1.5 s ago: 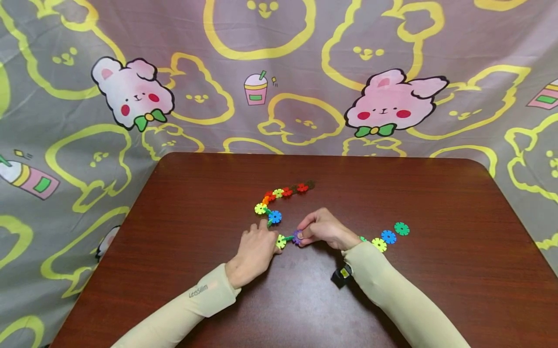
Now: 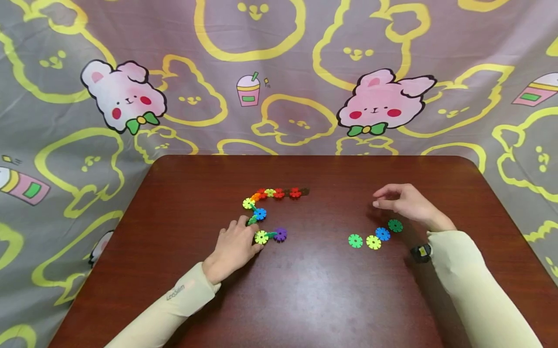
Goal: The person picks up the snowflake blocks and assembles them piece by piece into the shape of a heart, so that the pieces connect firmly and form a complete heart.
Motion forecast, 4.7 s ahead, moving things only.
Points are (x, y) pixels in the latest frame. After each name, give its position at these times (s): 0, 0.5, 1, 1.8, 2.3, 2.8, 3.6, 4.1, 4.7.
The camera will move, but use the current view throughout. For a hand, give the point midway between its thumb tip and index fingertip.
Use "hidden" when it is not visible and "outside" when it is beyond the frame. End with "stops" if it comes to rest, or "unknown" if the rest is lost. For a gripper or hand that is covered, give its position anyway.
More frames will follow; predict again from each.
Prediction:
dark green snowflake block: (395, 225) (394, 225) (394, 224) (380, 212) (317, 223) (294, 229) (290, 232) stops
left hand: (260, 242) (259, 240) (260, 238) (267, 235) (272, 238) stops
right hand: (374, 202) (393, 221) (394, 226) (380, 214) (319, 225) (296, 232) (293, 233) stops

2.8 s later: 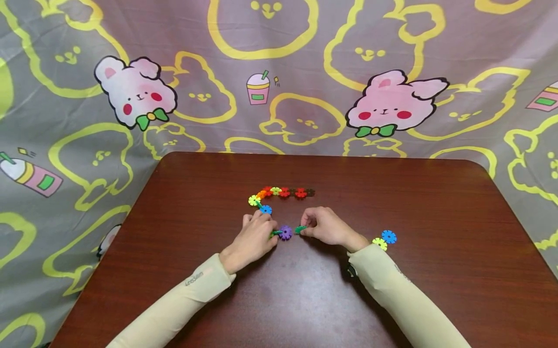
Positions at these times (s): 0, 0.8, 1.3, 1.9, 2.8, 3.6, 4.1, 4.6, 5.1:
right hand: (302, 232) (299, 233) (297, 235) (297, 234) (294, 234) (292, 235) (295, 234) (352, 219) (391, 235)

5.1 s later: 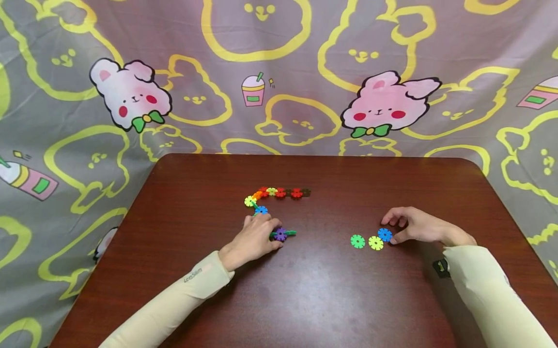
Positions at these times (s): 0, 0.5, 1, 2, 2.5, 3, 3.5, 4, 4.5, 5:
blue snowflake block: (385, 235) (385, 236) (385, 234) (386, 232) (362, 219) (318, 228) (303, 232) (301, 233) stops
right hand: (386, 234) (386, 238) (385, 236) (385, 236) (361, 221) (317, 227) (303, 231) (300, 230) stops

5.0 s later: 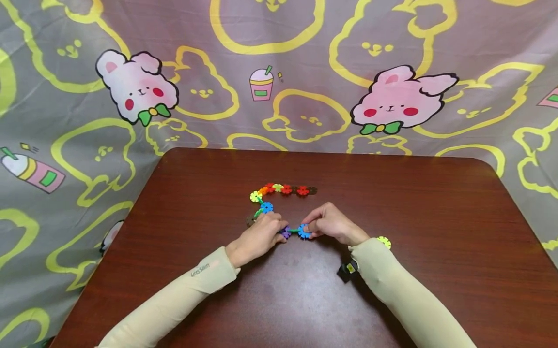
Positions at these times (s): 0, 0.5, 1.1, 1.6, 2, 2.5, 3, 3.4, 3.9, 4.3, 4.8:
light green snowflake block: (365, 241) (365, 241) (365, 241) (365, 241) (365, 241) (365, 241) (364, 240) (364, 238) (363, 236) (333, 230) (312, 231)
right hand: (303, 228) (303, 227) (303, 227) (300, 225) (323, 209) (369, 227) (366, 241) (365, 242) (364, 238) (335, 231) (313, 232)

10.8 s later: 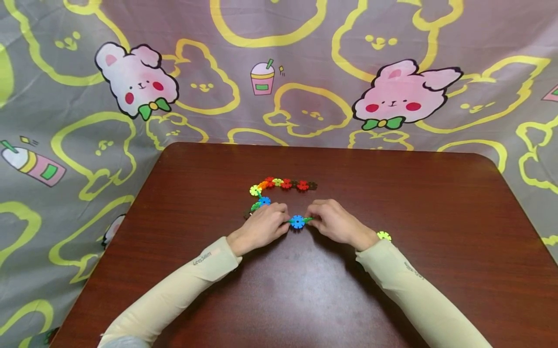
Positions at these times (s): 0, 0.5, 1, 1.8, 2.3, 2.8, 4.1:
yellow snowflake block: (384, 237) (384, 237) (384, 237) (384, 237) (383, 237) (380, 230) (313, 220)
right hand: (306, 223) (306, 224) (307, 225) (381, 236) (382, 241) (379, 234) (313, 219)

